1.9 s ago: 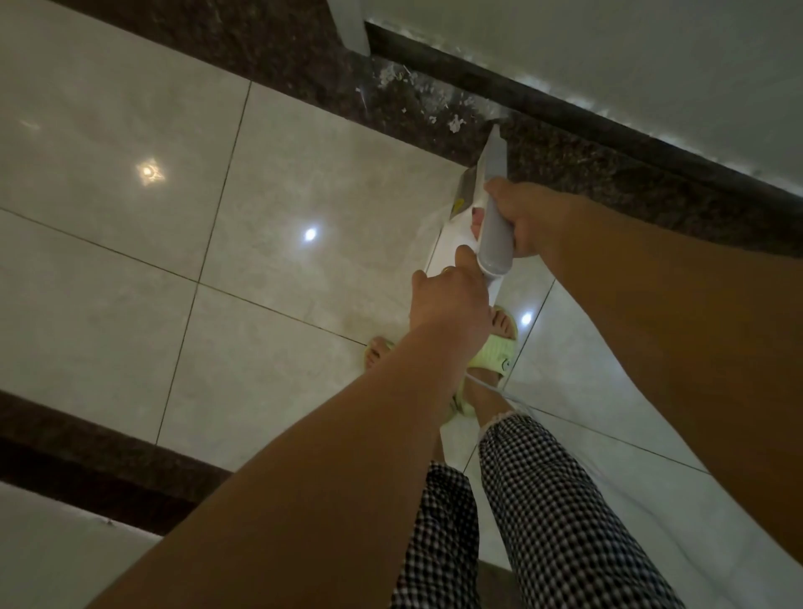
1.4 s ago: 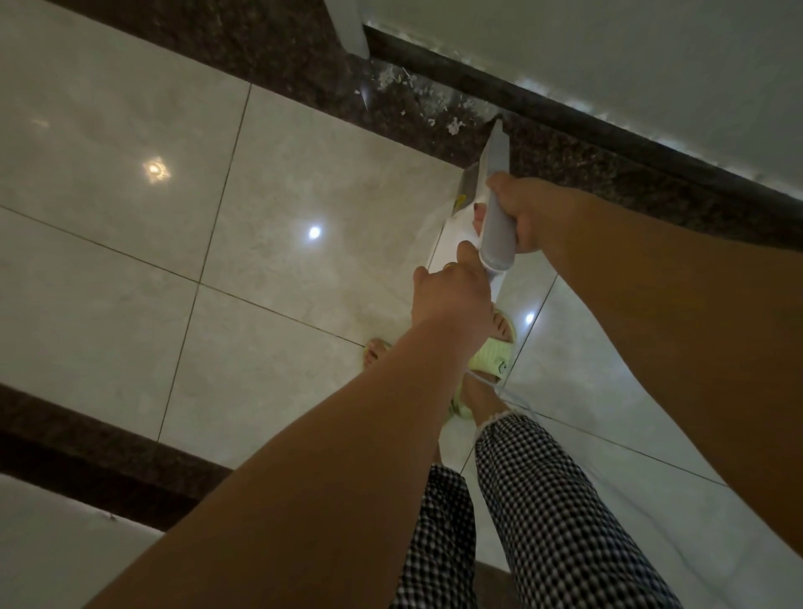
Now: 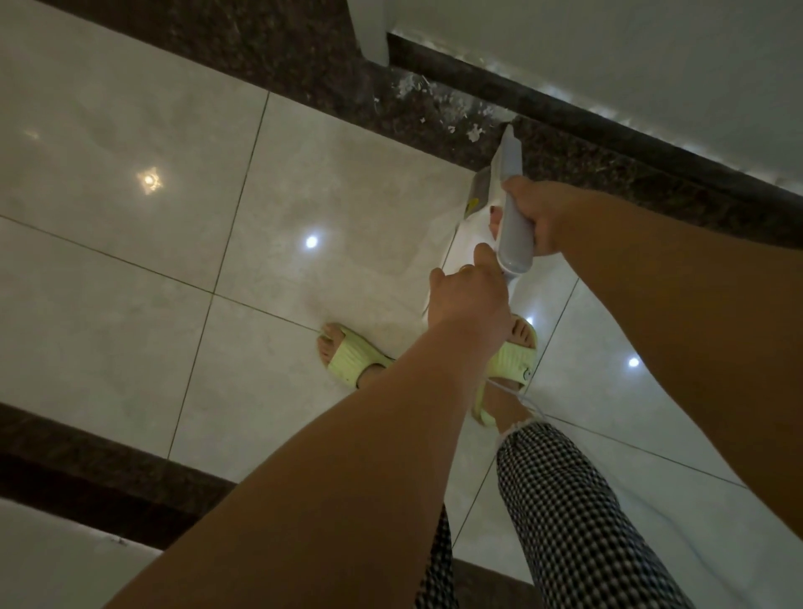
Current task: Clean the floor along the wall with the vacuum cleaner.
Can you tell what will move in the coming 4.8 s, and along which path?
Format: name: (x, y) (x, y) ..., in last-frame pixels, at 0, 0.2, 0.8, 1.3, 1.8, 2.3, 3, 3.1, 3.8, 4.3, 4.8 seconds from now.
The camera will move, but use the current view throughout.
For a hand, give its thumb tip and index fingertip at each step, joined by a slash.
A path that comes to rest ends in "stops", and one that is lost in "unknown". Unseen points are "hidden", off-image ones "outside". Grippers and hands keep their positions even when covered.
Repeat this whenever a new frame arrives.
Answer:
white and grey handheld vacuum cleaner: (491, 220) (491, 217) (491, 206) (478, 207) (467, 198) (463, 193) (432, 228) (428, 233) (405, 232) (403, 199) (415, 182)
left hand: (498, 297)/(488, 261) (496, 294)/(485, 257) (497, 282)/(486, 242) (483, 287)/(474, 249) (473, 278)/(461, 234) (469, 270)/(458, 230) (436, 305)/(428, 270) (432, 311)/(423, 272) (398, 312)/(394, 272) (394, 277)/(390, 239) (412, 257)/(403, 219)
right hand: (495, 183)/(495, 206) (496, 182)/(494, 204) (498, 168)/(501, 191) (483, 173)/(485, 199) (471, 164)/(474, 193) (469, 156)/(472, 183) (441, 191)/(444, 217) (439, 196)/(438, 223) (420, 198)/(417, 224) (418, 166)/(417, 190) (426, 146)/(426, 174)

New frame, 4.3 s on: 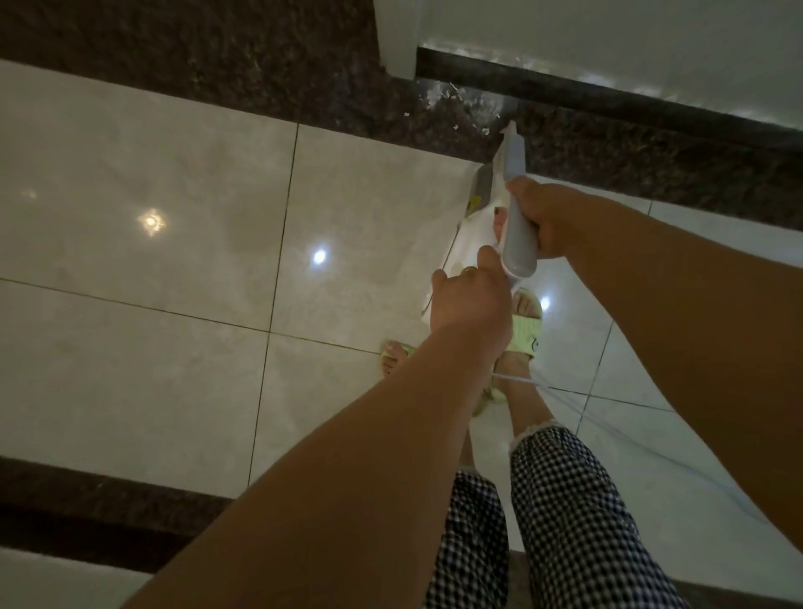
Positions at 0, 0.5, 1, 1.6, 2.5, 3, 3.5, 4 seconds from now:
white and grey handheld vacuum cleaner: (493, 220) (505, 201) (509, 197) (489, 224) (496, 204) (501, 190) (489, 203) (477, 213)
left hand: (499, 300)/(489, 262) (517, 278)/(502, 241) (516, 275)/(506, 239) (503, 302)/(491, 265) (511, 281)/(498, 243) (514, 268)/(502, 229) (504, 282)/(488, 244) (491, 294)/(473, 250)
right hand: (502, 184)/(499, 207) (510, 163)/(506, 190) (516, 159)/(512, 184) (494, 186)/(489, 213) (499, 164)/(493, 192) (505, 150)/(500, 178) (491, 167)/(488, 192) (480, 175)/(477, 203)

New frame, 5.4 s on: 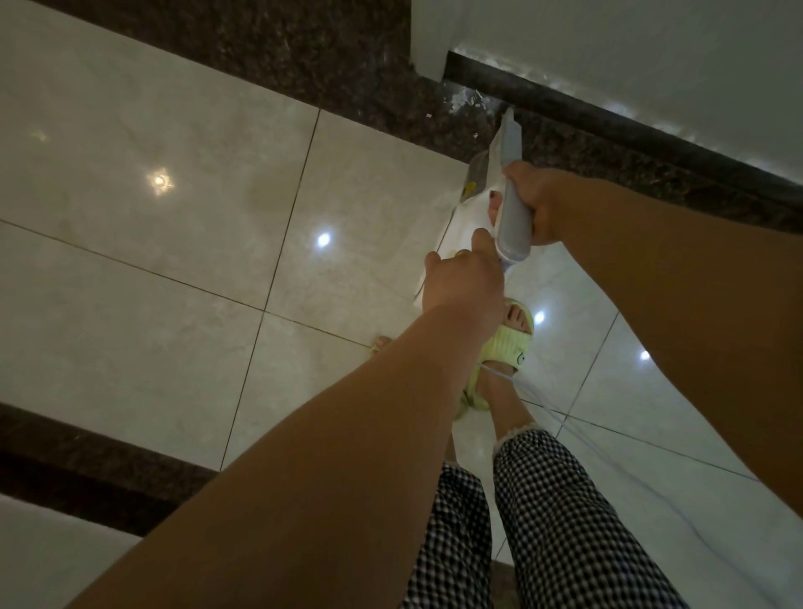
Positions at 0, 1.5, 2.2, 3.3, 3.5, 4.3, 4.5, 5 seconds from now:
white and grey handheld vacuum cleaner: (488, 205) (469, 213) (473, 203) (457, 206) (448, 214) (445, 204) (447, 198) (449, 193)
left hand: (490, 285)/(480, 238) (475, 293)/(462, 249) (479, 283)/(467, 238) (466, 282)/(453, 243) (460, 290)/(446, 256) (460, 281)/(446, 246) (463, 274)/(449, 240) (464, 269)/(450, 233)
right hand: (495, 167)/(493, 194) (473, 175)/(470, 201) (477, 165)/(475, 192) (460, 167)/(464, 194) (451, 176)/(456, 203) (451, 168)/(456, 191) (451, 160)/(459, 185) (449, 156)/(461, 180)

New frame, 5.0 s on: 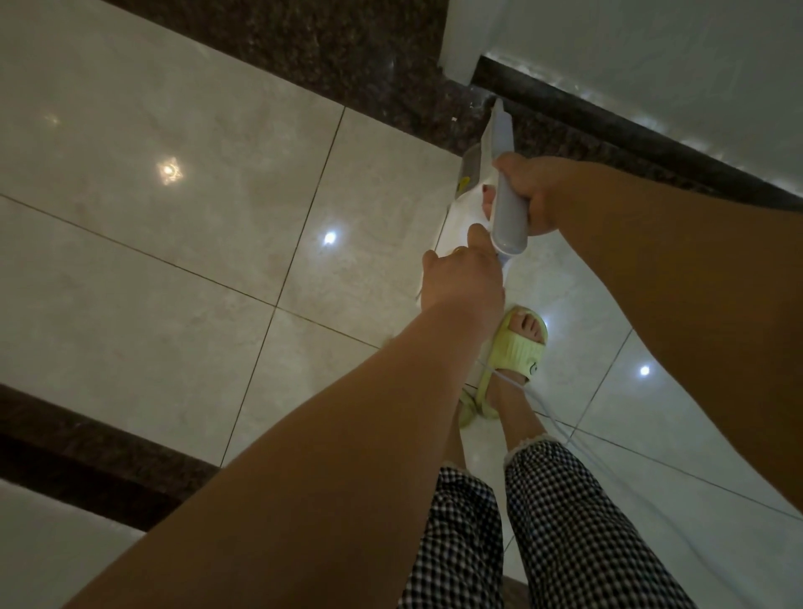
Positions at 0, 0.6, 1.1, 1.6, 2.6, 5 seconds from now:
white and grey handheld vacuum cleaner: (482, 198) (465, 210) (461, 205) (459, 195) (450, 215) (681, 265)
left hand: (494, 276)/(482, 239) (477, 289)/(465, 255) (478, 282)/(463, 248) (480, 270)/(459, 235) (462, 293)/(451, 259) (774, 361)/(761, 322)
right hand: (484, 161)/(493, 185) (466, 174)/(471, 202) (461, 166)/(473, 191) (461, 158)/(475, 181) (458, 176)/(462, 196) (671, 217)/(652, 233)

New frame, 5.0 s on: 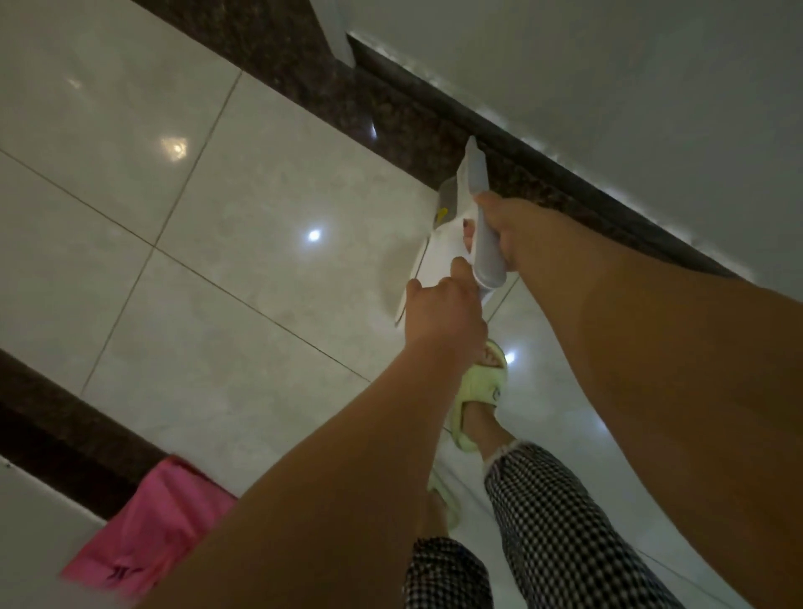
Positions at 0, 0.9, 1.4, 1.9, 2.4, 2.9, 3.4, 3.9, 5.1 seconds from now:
white and grey handheld vacuum cleaner: (459, 232) (646, 391) outside outside outside outside outside outside outside
left hand: (473, 310)/(467, 271) (641, 464)/(652, 438) outside outside outside outside outside outside outside
right hand: (485, 198)/(484, 219) (665, 360)/(652, 384) outside outside outside outside outside outside outside

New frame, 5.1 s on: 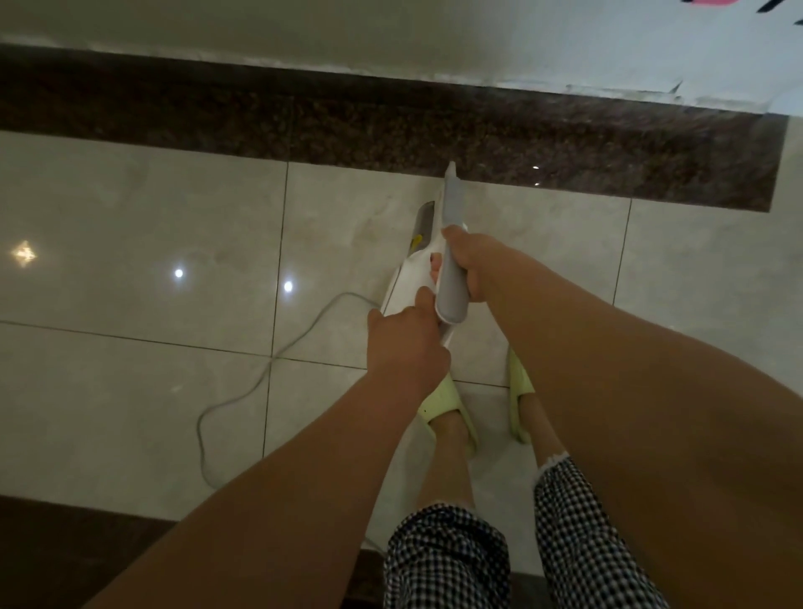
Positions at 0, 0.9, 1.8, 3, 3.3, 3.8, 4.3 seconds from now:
white and grey handheld vacuum cleaner: (428, 261) (550, 253) outside outside outside outside outside
left hand: (434, 338)/(430, 308) (528, 322)/(536, 288) outside outside outside outside outside
right hand: (443, 228)/(441, 252) (577, 229)/(553, 250) outside outside outside outside outside

